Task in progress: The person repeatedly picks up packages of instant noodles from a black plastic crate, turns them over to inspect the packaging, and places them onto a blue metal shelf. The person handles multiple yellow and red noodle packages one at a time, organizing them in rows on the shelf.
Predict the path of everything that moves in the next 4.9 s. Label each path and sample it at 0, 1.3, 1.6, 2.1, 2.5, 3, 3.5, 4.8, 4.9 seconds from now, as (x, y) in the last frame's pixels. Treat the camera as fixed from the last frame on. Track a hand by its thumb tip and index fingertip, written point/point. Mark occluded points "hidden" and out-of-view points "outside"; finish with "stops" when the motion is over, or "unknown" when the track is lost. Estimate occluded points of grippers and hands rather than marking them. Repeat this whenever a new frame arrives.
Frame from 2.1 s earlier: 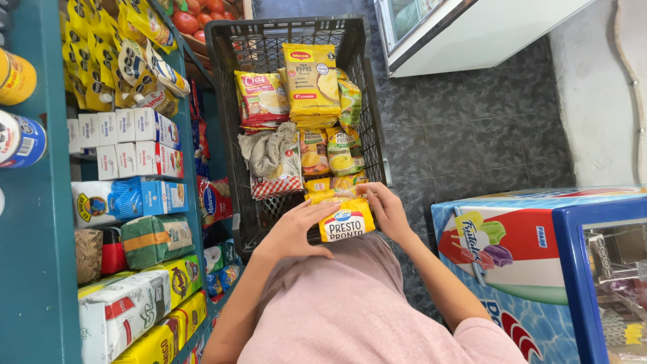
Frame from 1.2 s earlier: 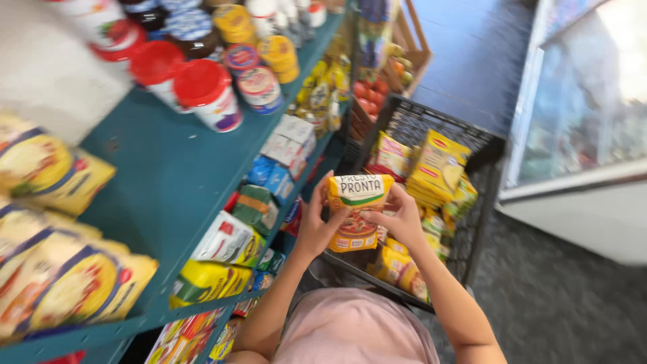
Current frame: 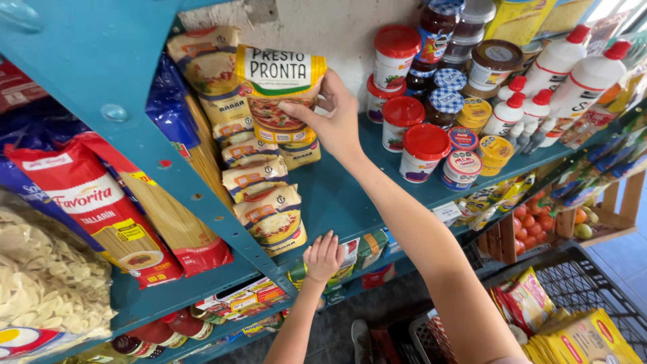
left hand: (340, 248)/(338, 241) (345, 254)/(339, 246) (361, 263)/(348, 252) outside outside outside outside outside outside
right hand: (285, 112)/(303, 76) (361, 220)/(353, 207) outside outside outside outside outside outside outside

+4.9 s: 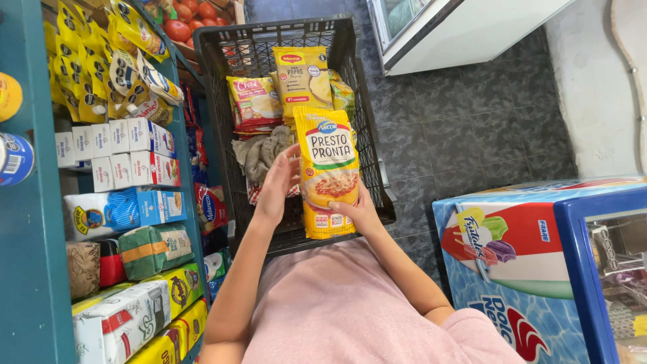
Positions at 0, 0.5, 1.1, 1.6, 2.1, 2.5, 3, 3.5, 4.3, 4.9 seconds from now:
yellow Presto Pronta bag: (328, 172) (338, 166) (325, 163) (280, 171) (276, 169) (271, 171) (283, 165) (331, 153) (365, 157) (369, 157)
left hand: (286, 163)/(300, 151) (341, 222)/(308, 169) (346, 215)/(293, 156) (247, 199)/(298, 171) (243, 182)/(295, 156) (270, 190)/(280, 167) (298, 197)/(261, 163) (318, 240)/(268, 182) (364, 255)/(360, 250) (361, 255)/(362, 253)
right hand: (329, 211)/(336, 182) (355, 185)/(343, 176) (358, 203)/(334, 173) (340, 236)/(323, 205) (314, 249)/(319, 217) (314, 241)/(320, 191) (312, 241)/(328, 185) (332, 214)/(347, 167) (391, 199)/(351, 184) (398, 203)/(352, 203)

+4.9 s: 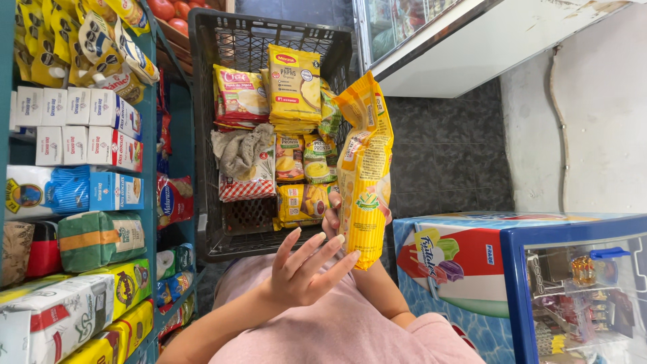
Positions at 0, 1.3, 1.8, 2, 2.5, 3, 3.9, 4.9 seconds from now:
yellow Presto Pronta bag: (364, 170) (349, 172) (332, 187) (327, 189) (331, 196) (329, 206) (316, 207) (173, 226)
left hand: (352, 266)/(354, 264) (342, 244)/(329, 192) (317, 176)/(322, 176) (323, 193)/(324, 198) (321, 191)/(320, 200) (322, 195)/(325, 182) (314, 233)/(303, 201) (204, 242)/(144, 221)
right hand: (386, 218)/(341, 212) (347, 229)/(346, 184) (325, 232)/(331, 196) (343, 201)/(344, 183) (349, 192)/(351, 179) (340, 198)/(339, 197) (322, 230)/(327, 202) (208, 275)/(170, 196)

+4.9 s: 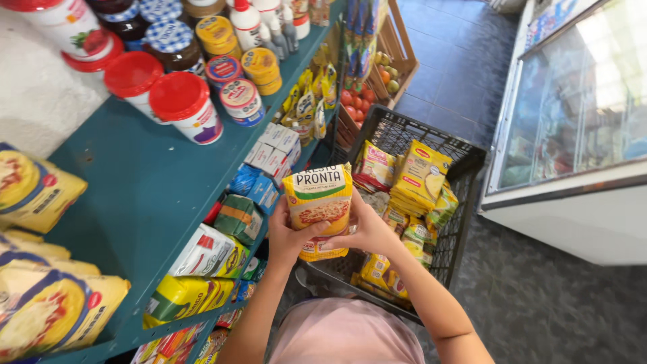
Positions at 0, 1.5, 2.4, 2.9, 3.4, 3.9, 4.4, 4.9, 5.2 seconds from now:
yellow Presto Pronta bag: (320, 210) outside hidden hidden hidden hidden hidden hidden hidden
yellow Presto Pronta bag: (386, 275) (386, 275) (386, 275) (399, 274) (394, 278) (406, 234) (397, 242) (376, 225) (379, 219)
left hand: (330, 231)/(305, 200) (108, 305)/(53, 343) unknown
right hand: (324, 251)/(330, 191) outside (354, 217)/(351, 213) (396, 287)/(403, 267) (386, 287)/(388, 262) (394, 247)/(413, 228) (383, 268)/(396, 257) (385, 284)/(397, 253) (379, 283)/(403, 247)

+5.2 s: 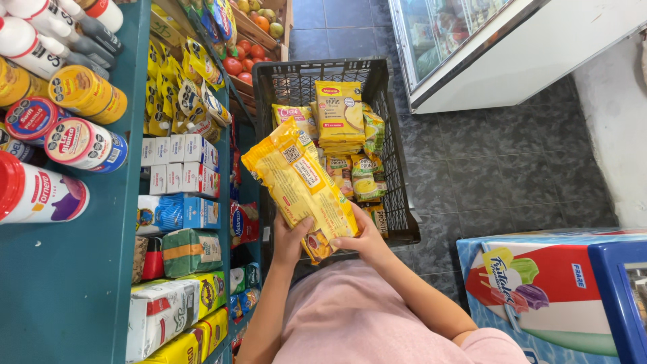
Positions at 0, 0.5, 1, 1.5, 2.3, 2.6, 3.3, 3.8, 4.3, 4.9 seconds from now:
yellow Presto Pronta bag: (301, 190) (306, 180) (307, 180) (307, 181) (307, 179) (308, 178) (323, 215) (307, 189) (311, 176) (315, 180)
left hand: (316, 228)/(299, 198) (327, 216)/(272, 175) (333, 211)/(273, 174) (334, 213)/(276, 176) (333, 213)/(277, 177) (332, 211)/(279, 174) (292, 224)/(354, 200) (297, 208)/(290, 178) (303, 166)/(304, 170) (304, 170)/(302, 176)
right hand: (331, 249)/(338, 201) (324, 245)/(333, 205) (349, 246)/(349, 206) (352, 243)/(353, 208) (357, 241)/(353, 209) (360, 233)/(351, 202) (334, 151)/(333, 154) (310, 175)/(310, 177) (317, 153)/(316, 155) (317, 170)/(315, 154)

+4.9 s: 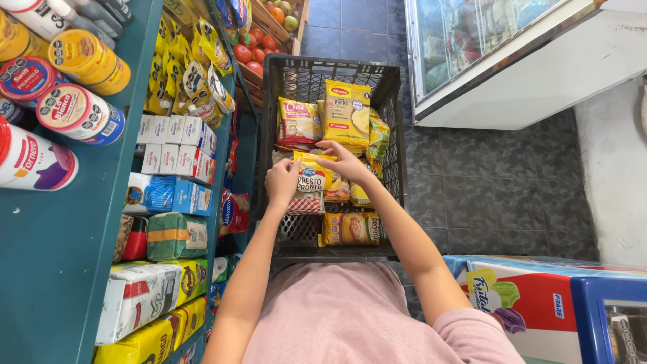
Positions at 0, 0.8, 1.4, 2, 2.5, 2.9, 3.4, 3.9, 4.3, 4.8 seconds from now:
yellow Presto Pronta bag: (312, 175) (317, 178) (316, 157) (238, 189) outside outside outside outside stops
left hand: (303, 164)/(299, 170) (321, 205)/(313, 167) (318, 165)/(301, 144) (250, 230)/(198, 192) outside outside outside outside outside outside
right hand: (315, 165)/(315, 149) (316, 167)/(320, 157) (310, 176)/(317, 148) (234, 202)/(235, 169) outside outside outside outside (147, 337)/(125, 330) (259, 298)/(248, 296)

